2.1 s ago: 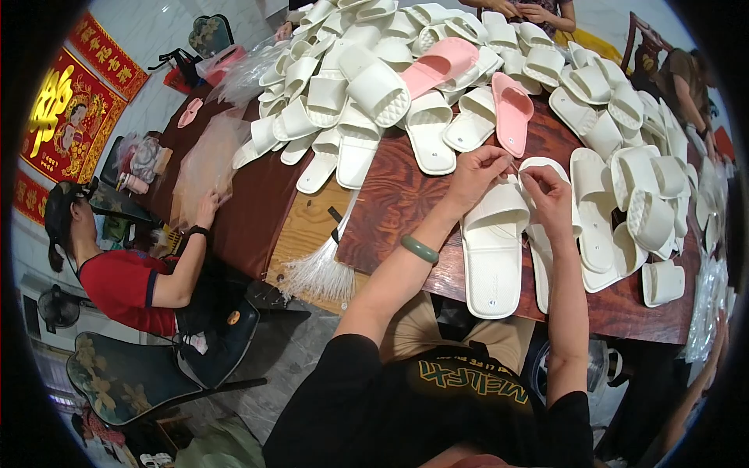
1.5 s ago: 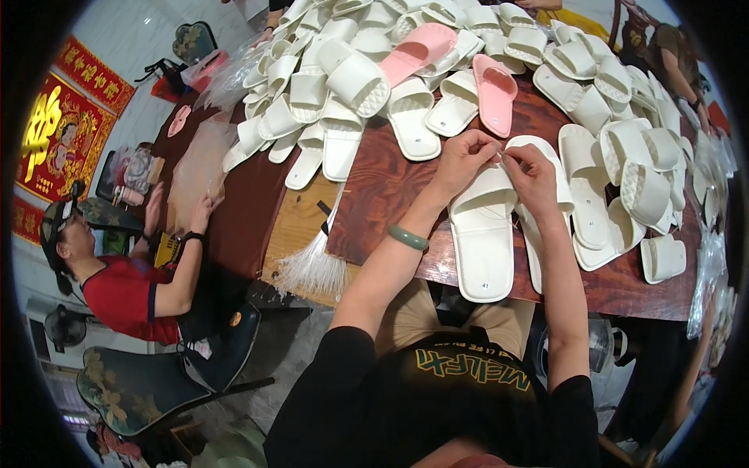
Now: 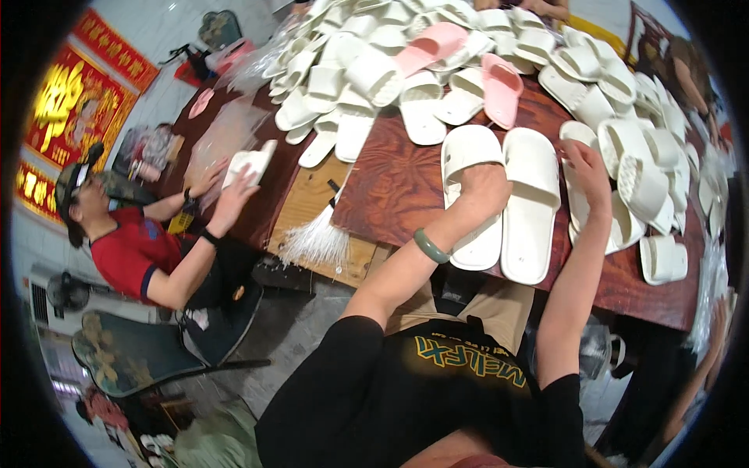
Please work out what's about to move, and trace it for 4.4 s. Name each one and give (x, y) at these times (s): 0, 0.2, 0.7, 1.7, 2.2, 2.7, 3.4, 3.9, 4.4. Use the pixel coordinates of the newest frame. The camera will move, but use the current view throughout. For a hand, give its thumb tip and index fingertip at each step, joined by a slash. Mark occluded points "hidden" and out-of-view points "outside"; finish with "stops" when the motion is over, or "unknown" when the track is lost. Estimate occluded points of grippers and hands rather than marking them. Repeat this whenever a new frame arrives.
white slipper: (473, 197) (445, 185) (278, 166) (285, 194) stops
white slipper: (529, 205) (508, 203) (320, 155) (324, 170) stops
white slipper: (641, 187) (641, 187) (641, 187) (640, 181) (593, 170) (563, 191) (494, 226) (481, 229) (481, 229)
white slipper: hidden hidden hidden hidden (671, 189) (616, 256) (581, 224) (524, 200) (524, 200)
left hand: (504, 180)/(493, 182) (467, 183)/(461, 184) (292, 142)/(285, 151) (424, 107)/(418, 143) (531, 197)/(533, 191) (538, 175)/(532, 189) (467, 180)/(455, 193) (467, 162)/(473, 176) (485, 207)/(494, 219)
right hand: (568, 143)/(561, 144) (571, 145)/(565, 149) (547, 148)/(547, 153) (645, 183)/(671, 185) (595, 180)/(606, 163) (560, 220)/(565, 203) (609, 230)/(613, 204) (504, 223)/(517, 187) (510, 299)/(508, 291)

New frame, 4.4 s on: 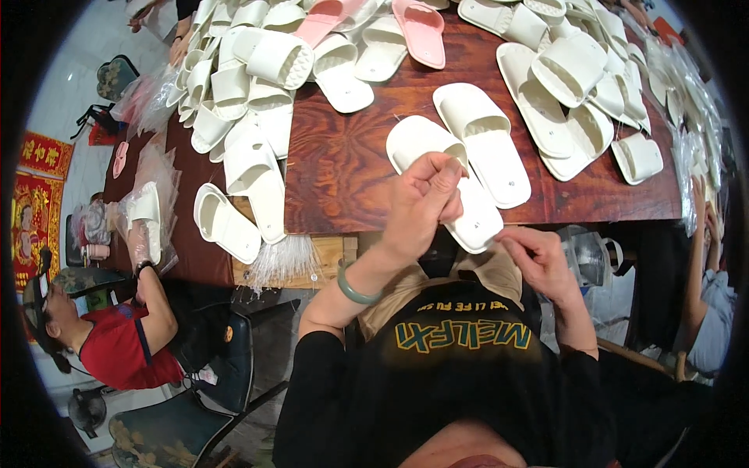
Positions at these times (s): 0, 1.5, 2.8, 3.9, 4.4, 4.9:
thin plastic tag fastener: hidden (419, 104) hidden (464, 83) (444, 82) (436, 77)
left hand: (447, 161)/(461, 171) (408, 113)/(401, 118) (437, 86)/(436, 89) (451, 80)/(456, 85) (444, 78)/(448, 82) (423, 74)/(429, 74)
right hand: (502, 247)/(497, 238) (448, 162)/(449, 157) (492, 234)/(482, 209) (486, 153)/(475, 141) (471, 92)/(473, 71) (449, 82)/(445, 81)

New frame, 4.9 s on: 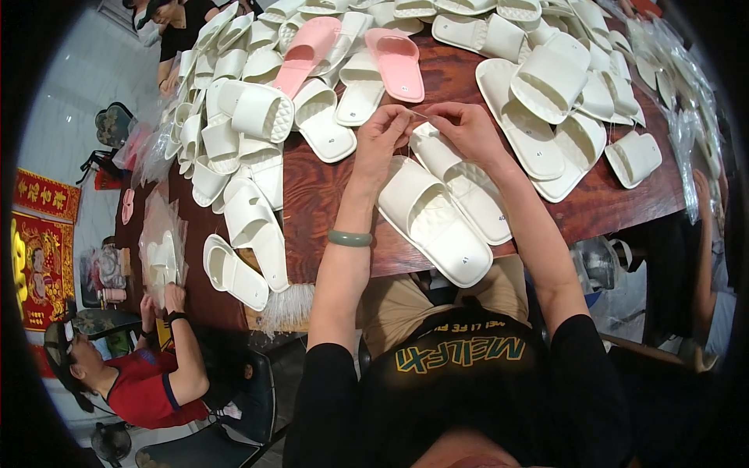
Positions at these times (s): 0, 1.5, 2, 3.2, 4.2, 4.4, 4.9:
left hand: (404, 114)/(411, 113) (402, 116)/(408, 112) (410, 119)/(415, 116) (412, 122)/(417, 118) stops

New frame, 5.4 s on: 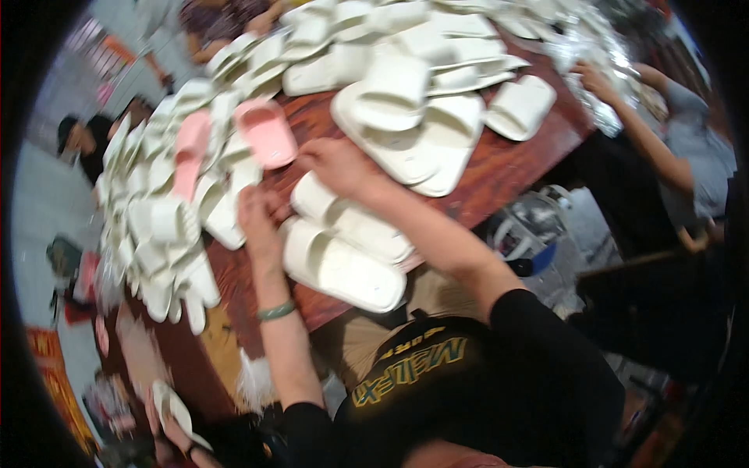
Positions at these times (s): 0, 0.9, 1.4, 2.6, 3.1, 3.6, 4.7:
white slipper: (342, 266) (331, 283) (284, 295) (198, 353) stops
white slipper: (351, 219) (351, 219) (322, 268) (206, 330) stops
white slipper: hidden hidden hidden hidden (423, 17) (456, 26) (317, 247)
white slipper: hidden hidden hidden hidden hidden outside (332, 185)
left hand: (258, 190)/(264, 184) (325, 257)/(307, 268) (291, 272)/(289, 287) (282, 176)/(284, 183) (304, 186)/(303, 191) (299, 191)/(297, 194) (245, 206)/(263, 196)
right hand: (299, 160)/(302, 159) (295, 163)/(300, 173) (305, 183)/(300, 189) (298, 189)/(296, 182) (434, 15)/(452, 23) outside (334, 211)/(319, 199)

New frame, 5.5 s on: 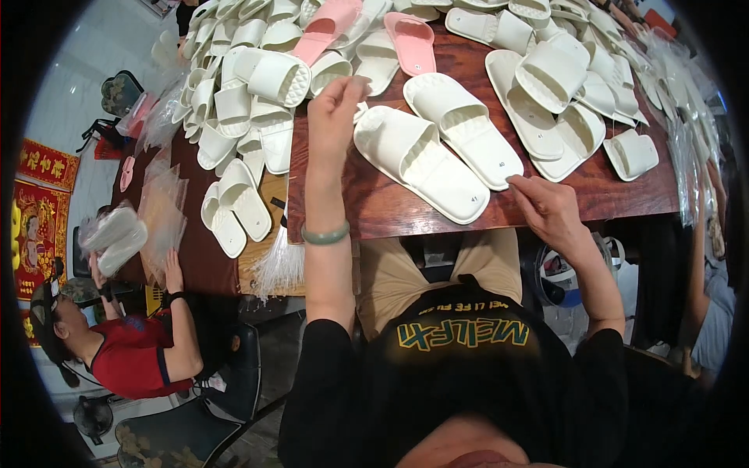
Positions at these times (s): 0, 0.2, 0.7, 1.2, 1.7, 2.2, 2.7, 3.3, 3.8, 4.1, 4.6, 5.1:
white slipper: (421, 163) (421, 163) (419, 167) (420, 166) (422, 166) (423, 166) (434, 174) stops
white slipper: (463, 129) (463, 129) (463, 129) (463, 129) (463, 129) (463, 129) (468, 128) (484, 137) stops
thin plastic tag fastener: hidden hidden hidden hidden hidden (384, 103) hidden hidden (423, 100) (427, 87) (416, 91) (414, 84)
left hand: (360, 80)/(369, 80) (364, 100)/(367, 104) (346, 102)/(353, 124) (374, 104)/(368, 126) (372, 115)/(358, 122) (367, 113)/(361, 119) (406, 85)/(410, 90) (420, 94)/(422, 99) (412, 89)/(419, 92) (421, 87)/(430, 91) (410, 85)/(418, 85) (396, 80)/(406, 79)
right hand: (519, 191)/(515, 180) (506, 198)/(501, 186) (439, 157)/(436, 148) (432, 149)/(434, 146) (431, 148)/(433, 144) (432, 149)/(434, 146) (504, 199)/(497, 175) (491, 200)/(483, 177) (481, 148)/(474, 139) (479, 152)/(471, 140) (434, 103)/(434, 85) (431, 90)/(430, 84)

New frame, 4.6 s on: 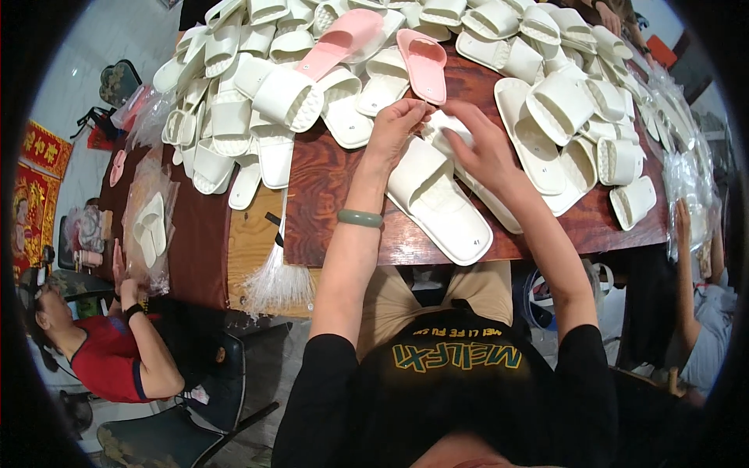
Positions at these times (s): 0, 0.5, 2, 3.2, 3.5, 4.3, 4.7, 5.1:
left hand: (423, 106)/(430, 107) (409, 99)/(419, 99) (419, 104)/(426, 105) (426, 109)/(430, 109) (427, 110)/(432, 110) (391, 102)/(395, 100) (402, 98)/(407, 99) (403, 98)/(407, 99)
right hand: (448, 127)/(450, 109) (444, 113)/(443, 107) (444, 116)/(444, 111) (445, 117)/(442, 113) (446, 114)/(445, 110) (669, 332)/(599, 372) (663, 374)/(584, 399) (663, 384)/(586, 393)

